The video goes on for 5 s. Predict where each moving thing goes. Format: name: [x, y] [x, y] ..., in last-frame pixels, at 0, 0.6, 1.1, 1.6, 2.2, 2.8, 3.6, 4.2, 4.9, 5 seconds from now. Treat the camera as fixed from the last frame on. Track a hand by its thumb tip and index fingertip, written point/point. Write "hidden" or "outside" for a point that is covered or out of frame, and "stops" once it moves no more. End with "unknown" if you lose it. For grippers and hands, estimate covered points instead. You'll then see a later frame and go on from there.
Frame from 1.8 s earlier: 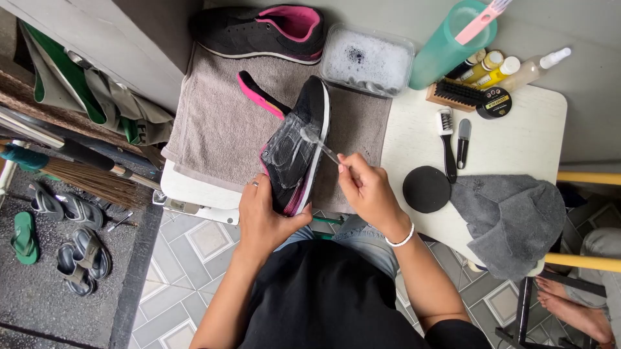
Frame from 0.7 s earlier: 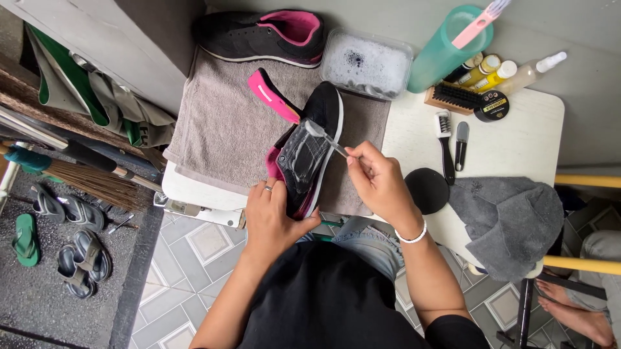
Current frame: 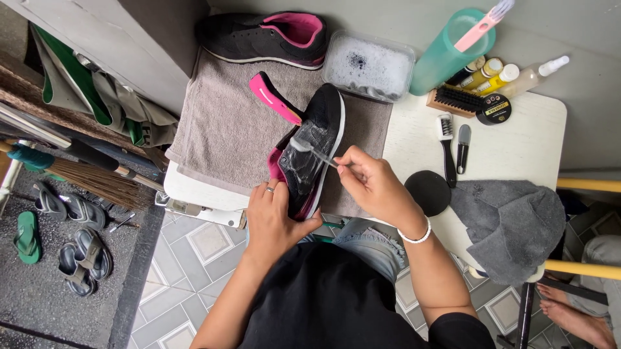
gray and white toothbrush: [324, 158] [326, 170] [336, 150] [322, 173] [328, 159] [344, 149] [379, 107] [383, 126] [363, 119] [360, 129]
right hand: [340, 172]/[336, 172] [341, 185]/[337, 187] [352, 166]/[347, 168] [343, 185]/[336, 184] [349, 174]/[340, 171] [360, 167]/[353, 163] [390, 126]/[387, 121] [388, 146]/[387, 142] [370, 138]/[363, 132] [370, 148]/[361, 143]

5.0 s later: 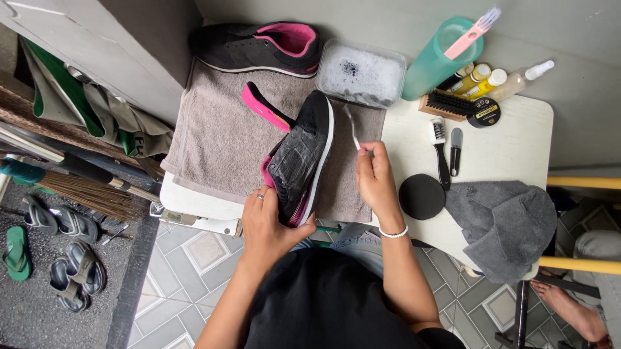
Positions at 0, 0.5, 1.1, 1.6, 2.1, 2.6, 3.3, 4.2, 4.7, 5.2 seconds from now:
gray and white toothbrush: [354, 135] [335, 150] [309, 198] [328, 160] [316, 187] [304, 185] [331, 149] [327, 167] [333, 160] [309, 181]
right hand: [365, 153]/[356, 148] [350, 162]/[346, 161] [326, 209]/[330, 218] [342, 173]/[343, 179] [330, 199]/[326, 200] [321, 197]/[322, 203] [346, 162]/[343, 164] [340, 180]/[336, 184] [350, 174]/[346, 175] [328, 192]/[326, 194]

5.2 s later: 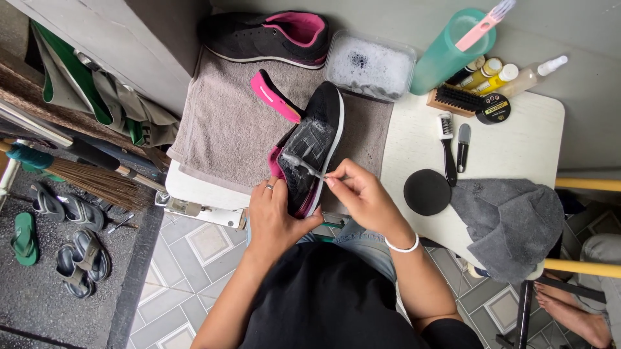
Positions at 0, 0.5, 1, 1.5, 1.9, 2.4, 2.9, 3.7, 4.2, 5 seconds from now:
gray and white toothbrush: [314, 173] [325, 174] [333, 174] [319, 168] [383, 108] [362, 108] [381, 105] [398, 119] [396, 112] [409, 100]
right hand: [333, 184]/[331, 186] [339, 187]/[339, 195] [347, 188]/[343, 192] [335, 181]/[333, 184] [394, 127]/[392, 122] [370, 128]/[365, 121] [387, 128]/[384, 122] [404, 140]/[399, 134] [399, 133]/[396, 127] [413, 124]/[413, 116]

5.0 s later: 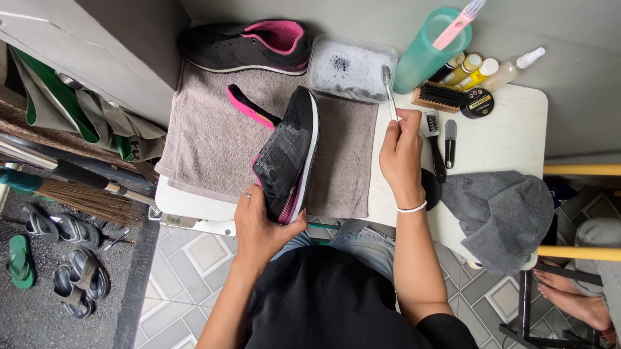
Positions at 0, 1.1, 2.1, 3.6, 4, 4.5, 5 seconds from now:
gray and white toothbrush: [392, 100] [396, 121] [356, 122] [402, 119] [386, 109] [389, 97] [367, 88]
right hand: [398, 123]/[397, 116] [403, 145]/[402, 139] [364, 148]/[361, 138] [414, 133]/[410, 129] [399, 120]/[396, 117] [403, 100]/[402, 105] [381, 88]/[384, 94]

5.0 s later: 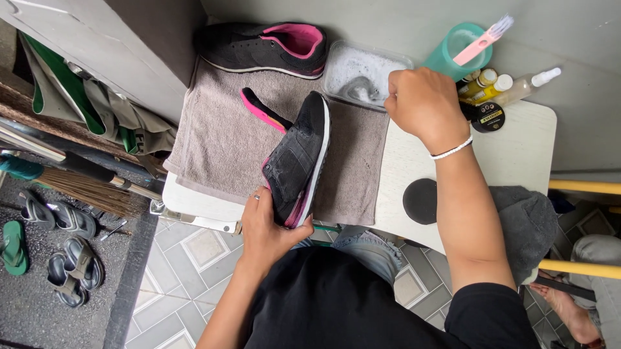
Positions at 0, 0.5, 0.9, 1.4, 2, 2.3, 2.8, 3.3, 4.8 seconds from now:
right hand: [397, 97]/[399, 103] [382, 87]/[380, 95] [401, 84]/[395, 93] [408, 85]/[411, 91] [412, 86]/[408, 89] [386, 68]/[383, 75] [376, 81]/[387, 81] [368, 83]/[381, 89] [400, 78]/[395, 78]

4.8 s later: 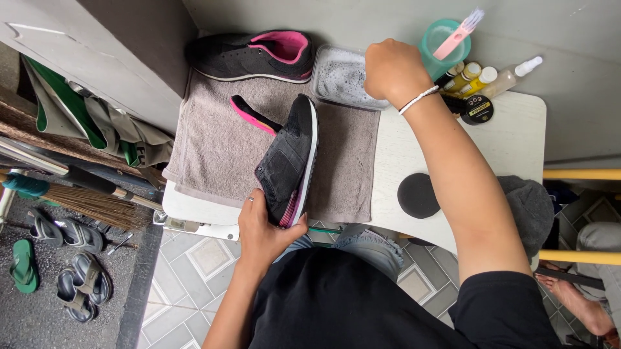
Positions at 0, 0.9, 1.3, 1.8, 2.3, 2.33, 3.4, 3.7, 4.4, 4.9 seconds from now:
gray and white toothbrush: hidden hidden hidden hidden hidden hidden hidden hidden [373, 96] [337, 139]
right hand: [385, 76]/[381, 77] [382, 67]/[373, 69] [353, 71]/[350, 80] [359, 80]/[359, 85] [369, 84]/[373, 87] [364, 81]/[366, 86] [363, 81]/[359, 91] [379, 81]/[380, 85] [386, 106]/[381, 105] [353, 151]/[346, 146]

